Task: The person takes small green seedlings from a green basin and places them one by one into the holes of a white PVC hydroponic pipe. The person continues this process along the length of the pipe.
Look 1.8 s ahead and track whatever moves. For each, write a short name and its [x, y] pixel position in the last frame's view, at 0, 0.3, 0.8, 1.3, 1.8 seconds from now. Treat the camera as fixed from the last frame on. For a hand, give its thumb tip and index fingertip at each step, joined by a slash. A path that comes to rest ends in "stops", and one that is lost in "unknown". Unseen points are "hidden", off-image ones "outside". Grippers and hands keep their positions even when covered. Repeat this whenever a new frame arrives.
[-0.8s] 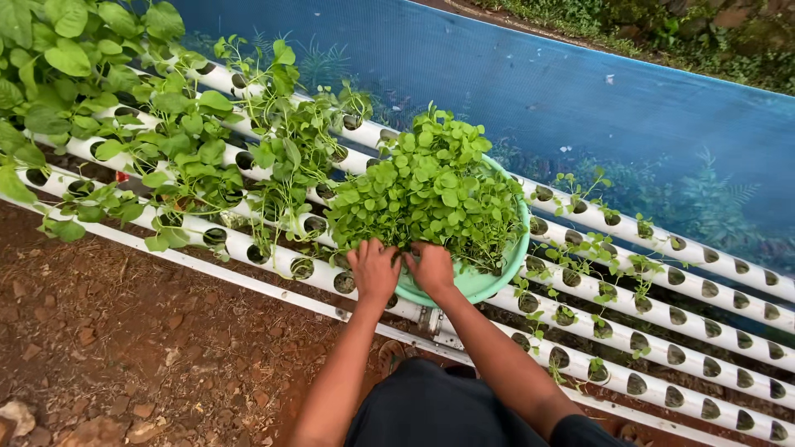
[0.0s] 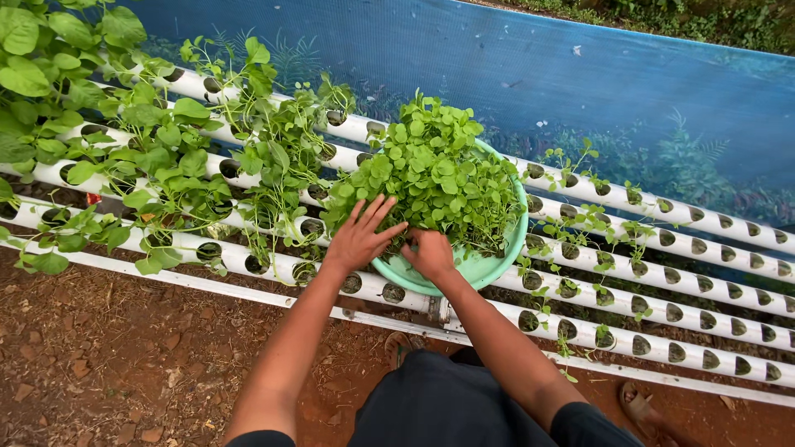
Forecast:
small clump of green seedlings: [400, 236] [396, 237] [400, 248] [420, 255] [420, 257]
left hand: [391, 242]/[406, 223] [388, 238]/[397, 212] [404, 258]/[407, 222] [424, 271]/[419, 241] [421, 271]/[416, 245]
right hand: [403, 248]/[406, 243] [403, 252]/[407, 246] [411, 262]/[412, 256] [429, 271]/[432, 261] [433, 270]/[435, 264]

